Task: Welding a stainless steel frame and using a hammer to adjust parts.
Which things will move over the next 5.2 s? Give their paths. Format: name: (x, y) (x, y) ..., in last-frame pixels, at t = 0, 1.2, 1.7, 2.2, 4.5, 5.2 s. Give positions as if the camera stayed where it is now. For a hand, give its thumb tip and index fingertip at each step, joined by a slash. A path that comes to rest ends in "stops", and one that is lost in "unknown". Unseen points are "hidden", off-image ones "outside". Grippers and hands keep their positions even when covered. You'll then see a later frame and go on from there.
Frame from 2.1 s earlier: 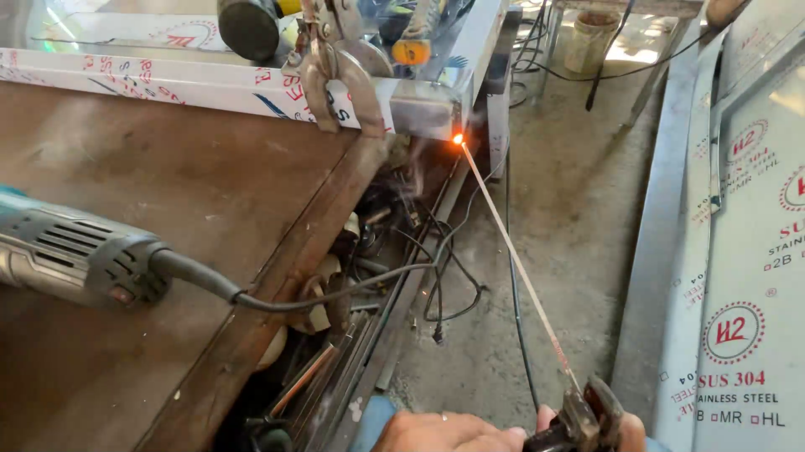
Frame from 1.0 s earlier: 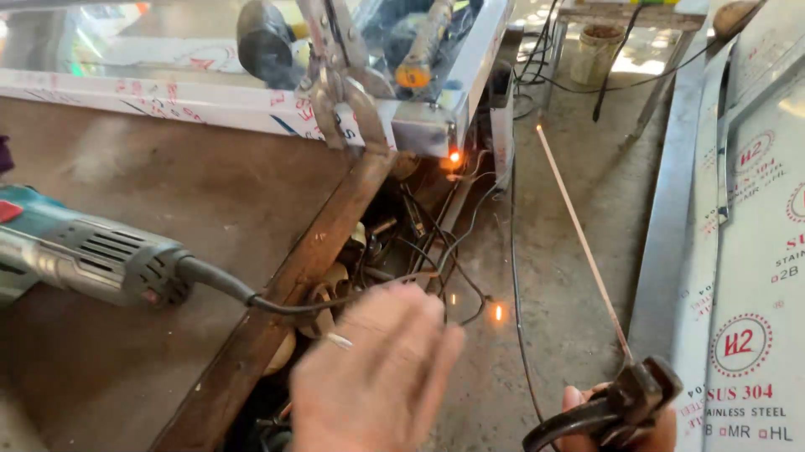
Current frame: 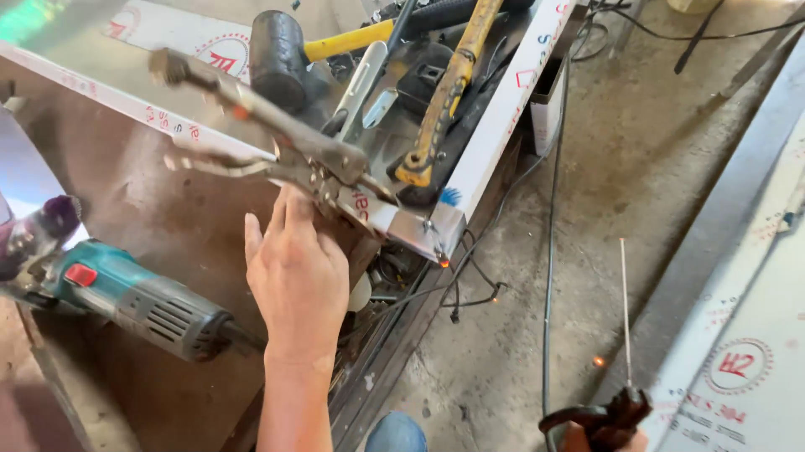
left hand: (313, 230)/(309, 189) (283, 221)/(302, 198) (437, 432)/(411, 422) outside unknown

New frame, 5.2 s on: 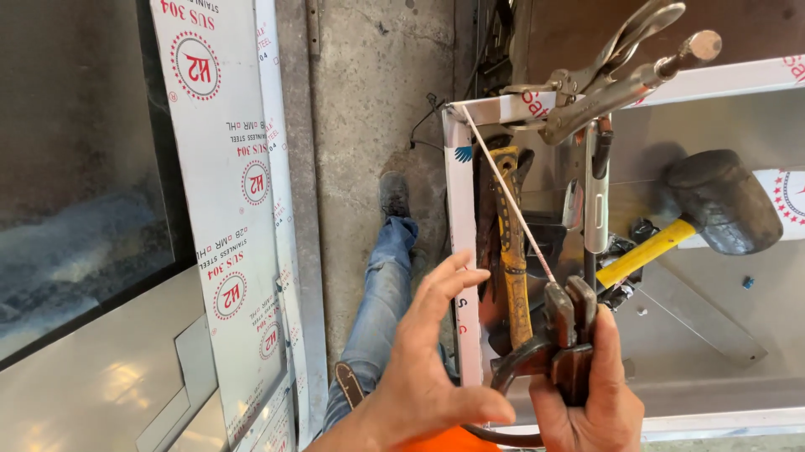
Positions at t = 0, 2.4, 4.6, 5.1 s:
left hand: (510, 414)/(476, 267) (491, 322)/(465, 263) (495, 332)/(464, 266) (494, 332)/(464, 269)

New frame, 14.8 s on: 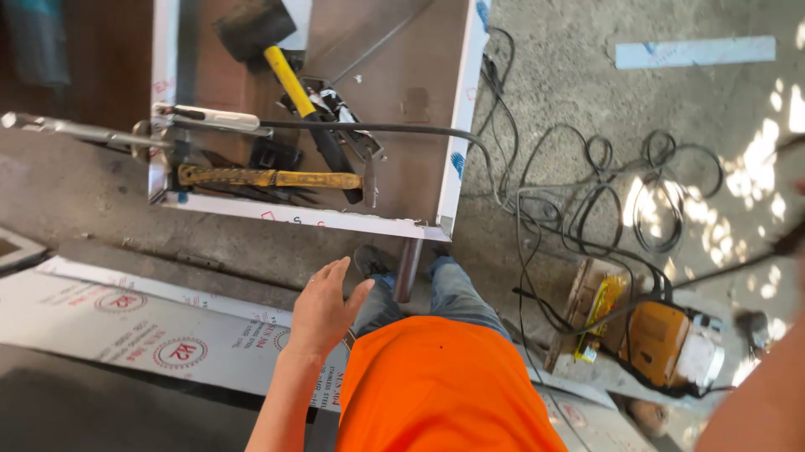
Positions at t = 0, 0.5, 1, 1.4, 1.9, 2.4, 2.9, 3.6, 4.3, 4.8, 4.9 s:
welding electrode holder with rod: (792, 239) (511, 38) (483, 41) (491, 51) (496, 57) (489, 61) (492, 104) (498, 102) (686, 201) (671, 196) (666, 201)
stainless steel tray-like frame: (321, 88) (321, 88) (321, 88) (321, 88) (321, 88) (334, 115) (348, 126) (361, 112) (359, 159) stops
left hand: (368, 283)/(343, 257) (446, 316)/(413, 297) (612, 345)/(583, 302) (446, 254)/(429, 257) (399, 248)/(379, 223) (399, 233)/(380, 218) (398, 266)/(382, 249) (374, 235)/(363, 233) (471, 347)/(454, 352) (510, 367)/(496, 374) (517, 368)/(500, 380)
right hand: (759, 197)/(786, 180) (503, 61)/(516, 28) (476, 63)/(487, 29) (481, 74)/(489, 46) (473, 88)/(488, 63) (458, 92)/(490, 66) (457, 126)/(491, 106) (488, 120)/(490, 109) (689, 216)/(678, 203) (679, 214)/(659, 208) (673, 215)/(653, 209)

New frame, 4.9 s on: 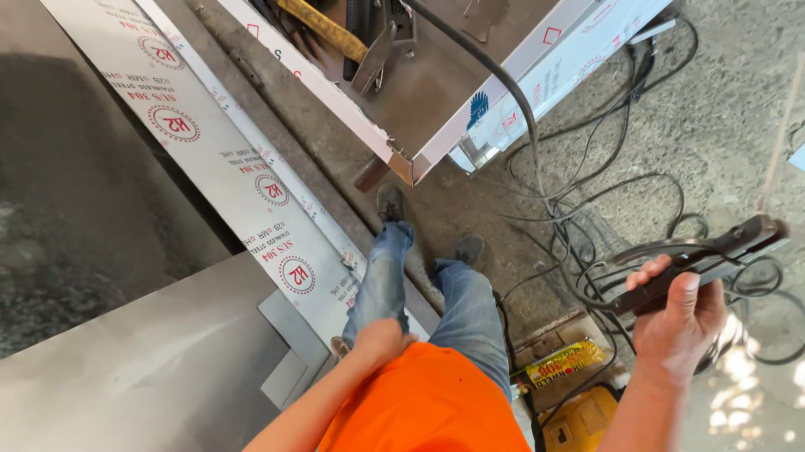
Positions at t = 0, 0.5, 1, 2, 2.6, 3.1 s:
welding electrode holder with rod: (698, 266) (671, 252) (606, 223) (492, 238) (483, 266) (491, 267)
metal hammer with worn yellow handle: (324, 28) (324, 28) (324, 28) (286, 15) (289, 82) (292, 134)
left hand: (415, 341)/(394, 340) (387, 200)/(380, 195) (367, 125)/(366, 117) (341, 46)/(348, 32) unknown
right hand: (690, 285)/(674, 271) (659, 274)/(645, 256) (601, 235)/(592, 227) (483, 249)/(486, 234) (471, 273)/(473, 260) (478, 275)/(479, 262)

